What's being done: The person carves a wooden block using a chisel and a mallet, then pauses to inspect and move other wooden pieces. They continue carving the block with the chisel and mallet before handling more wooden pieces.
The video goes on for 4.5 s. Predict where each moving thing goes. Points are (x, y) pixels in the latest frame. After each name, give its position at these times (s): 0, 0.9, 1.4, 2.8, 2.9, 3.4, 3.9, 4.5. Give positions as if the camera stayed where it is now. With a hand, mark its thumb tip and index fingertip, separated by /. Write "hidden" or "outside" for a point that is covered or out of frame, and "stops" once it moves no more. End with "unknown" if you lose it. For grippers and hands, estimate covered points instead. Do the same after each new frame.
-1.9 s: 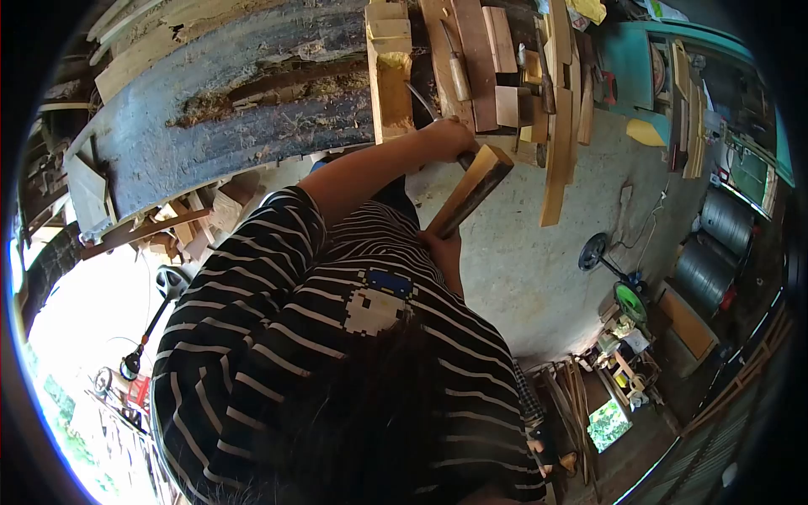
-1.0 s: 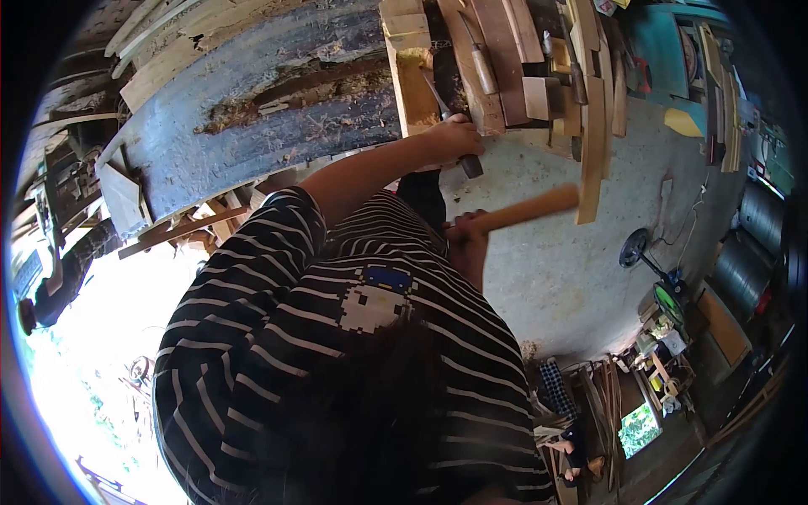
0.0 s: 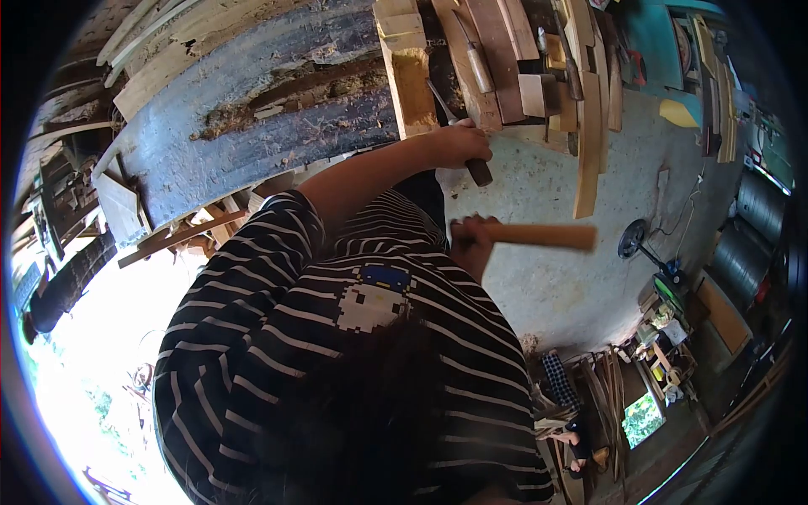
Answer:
chisel with dark wooden handle: (456, 126) (456, 128) (452, 131) (456, 128) (447, 115) (453, 126) (428, 140) (382, 45)
yellow wooden stick mallet: (528, 235) (500, 246) (507, 240) (482, 203) (485, 203) (502, 224) (502, 227) (498, 234)
left hand: (464, 165)/(481, 163) (464, 162)/(480, 161) (459, 164)/(476, 166) (465, 162)/(469, 164) (464, 145)/(469, 147) (472, 159)/(477, 162) (446, 161)/(446, 148) (401, 59)/(381, 39)
right hand: (468, 221)/(486, 219) (472, 231)/(471, 234) (472, 233)/(476, 236) (460, 229)/(456, 225) (468, 221)/(462, 217) (499, 226)/(491, 225) (502, 231)/(490, 229) (504, 233)/(491, 230)

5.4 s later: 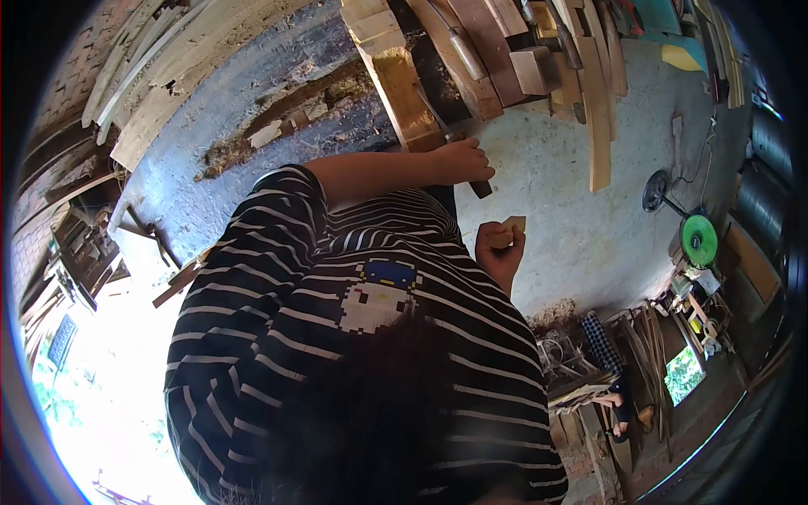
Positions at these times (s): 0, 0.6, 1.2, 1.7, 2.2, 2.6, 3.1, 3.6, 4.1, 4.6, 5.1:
yellow wooden stick mallet: (509, 231) (504, 237) (502, 243) (490, 227) (490, 228) (482, 217) (492, 250) (485, 246) (486, 210) (489, 230) (490, 218)
left hand: (474, 173)/(482, 172) (465, 185)/(470, 184) (466, 183)/(470, 182) (471, 182)/(476, 182) (469, 178)/(475, 176) (468, 175)/(472, 175) (470, 177)/(473, 178) (464, 177)/(466, 178) (462, 167)/(462, 169) (468, 176)/(469, 176) (470, 181)/(471, 183)
right hand: (518, 229)/(507, 227) (514, 238)/(501, 235) (512, 244)/(499, 239) (496, 244)/(482, 242) (502, 236)/(486, 236) (489, 225)/(475, 228) (506, 249)/(495, 248) (500, 244)/(487, 240) (500, 221)/(484, 223) (508, 231)/(494, 227) (507, 220)/(493, 216)

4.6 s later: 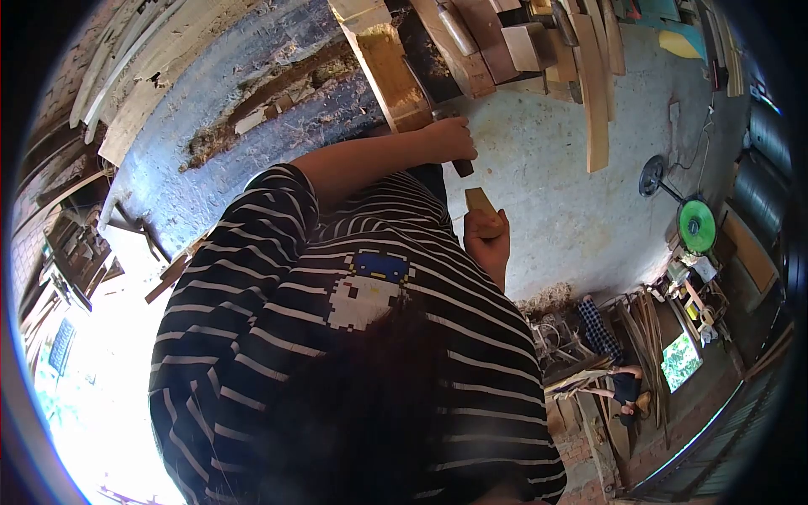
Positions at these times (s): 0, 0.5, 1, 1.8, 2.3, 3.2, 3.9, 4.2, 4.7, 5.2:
chisel with dark wooden handle: (438, 117) (442, 125) (439, 120) (433, 107) (436, 114) (433, 108) (428, 108) (430, 106) (426, 106) (450, 105)
yellow wooden stick mallet: (482, 211) (483, 198) (484, 206) (474, 200) (483, 210) (470, 200) (482, 208) (472, 180) (472, 164) (490, 194)
left hand: (459, 155)/(460, 155) (461, 161)/(463, 163) (456, 154)/(457, 156) (451, 142)/(455, 144) (459, 148)/(464, 151) (453, 142)/(459, 144) (446, 142)/(454, 142) (448, 140)/(458, 141) (442, 142)/(451, 141) (474, 141)/(480, 143)
right hand: (502, 212)/(487, 208) (501, 201)/(486, 196) (504, 208)/(487, 204) (495, 212)/(478, 219) (506, 215)/(491, 211) (494, 196)/(480, 197) (502, 204)/(488, 198) (495, 181)/(478, 178) (488, 170)/(472, 172) (510, 203)/(496, 194)

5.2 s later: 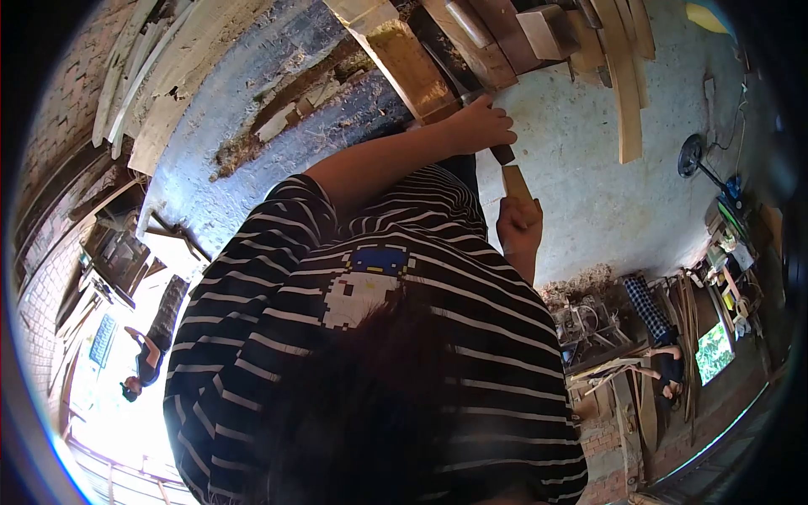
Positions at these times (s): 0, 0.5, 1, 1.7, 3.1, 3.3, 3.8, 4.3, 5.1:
chisel with dark wooden handle: (468, 102) (461, 96) (416, 133) (449, 164) (423, 126) (399, 124) (357, 68) outside outside
yellow wooden stick mallet: (516, 192) (503, 186) (530, 147) (521, 120) (522, 92) (519, 86) (530, 110) (549, 117) (548, 112)
left hand: (497, 139)/(503, 141) (487, 133)/(495, 132) (436, 146)/(433, 131) (476, 153)/(452, 151) (447, 115)/(426, 118) (420, 109)/(402, 113) (387, 52)/(349, 54) outside outside
right hand: (537, 201)/(522, 193) (526, 193)/(510, 191) (569, 180)/(538, 182) (544, 99)/(532, 125) (551, 67)/(534, 86) (546, 58)/(530, 77) (553, 93)/(531, 112) (582, 111)/(546, 118) (576, 102)/(546, 110)

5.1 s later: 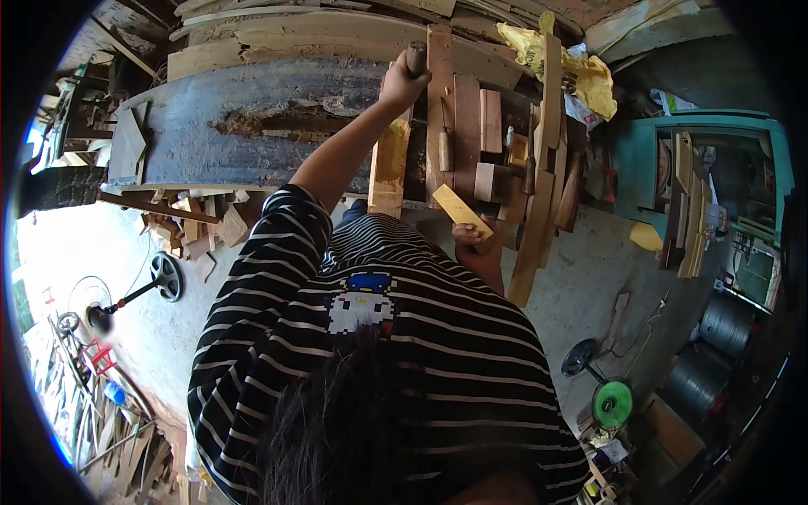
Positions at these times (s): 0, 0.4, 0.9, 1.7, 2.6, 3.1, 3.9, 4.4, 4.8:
chisel with dark wooden handle: (412, 68) (421, 56) (433, 65) (421, 60) (436, 60) (362, 70) (420, 70) (424, 72) (430, 70)
yellow wooden stick mallet: (463, 216) (455, 217) (548, 93) (438, 30) (453, 27) (488, 114) (488, 170) (482, 175) (495, 120)
left hand: (430, 75)/(418, 65) (436, 58)/(423, 48) (448, 68)/(433, 57) (439, 59)/(423, 50) (452, 66)/(440, 53) (379, 66)/(363, 63) (439, 72)/(421, 63) (443, 74)/(424, 64) (449, 76)/(434, 60)
right hand: (486, 215)/(462, 214) (474, 217)/(453, 218) (541, 123)/(539, 105) (439, 45)/(458, 14) (448, 41)/(476, 14) (493, 128)/(504, 114) (489, 184)/(500, 169) (482, 193)/(492, 179) (493, 144)/(510, 124)

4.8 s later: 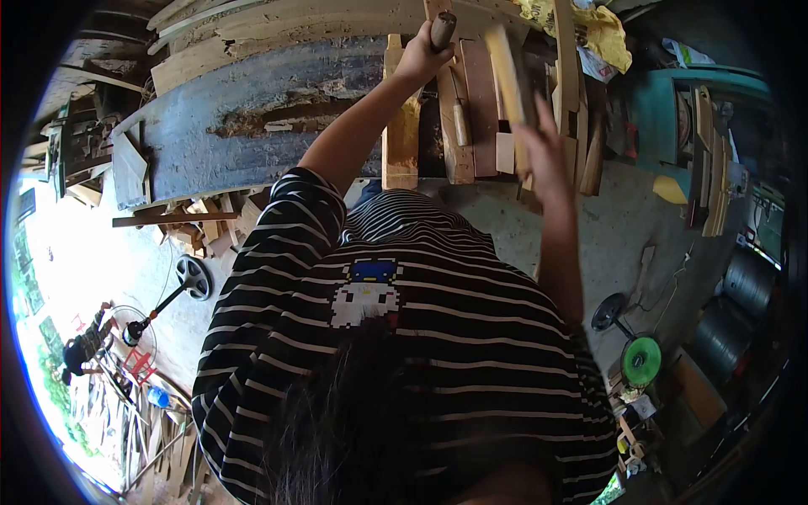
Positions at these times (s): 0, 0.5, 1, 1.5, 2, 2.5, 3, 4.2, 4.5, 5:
chisel with dark wooden handle: (434, 44) (441, 41) (443, 39) (438, 40) (447, 45) (332, 72) (404, 65) (459, 146) (428, 125) (367, 132)
yellow wooden stick mallet: (514, 98) (461, 1) (520, 17) (515, 67) (509, 110) (503, 144) (496, 184) (492, 199) (517, 208) (524, 194)
left hand: (456, 49)/(436, 33) (459, 48)/(442, 28) (460, 43)/(443, 27) (453, 41)/(436, 17) (462, 50)/(450, 20) (345, 68)/(325, 67) (418, 49)/(399, 39) (475, 167)/(485, 148) (446, 136)/(445, 125) (370, 118)/(360, 113)
right hand: (515, 127)/(530, 100) outside outside outside outside (511, 158)/(514, 142) (499, 205)/(506, 190) (487, 211)/(502, 195) (519, 263)/(518, 243) (546, 272)/(538, 235)

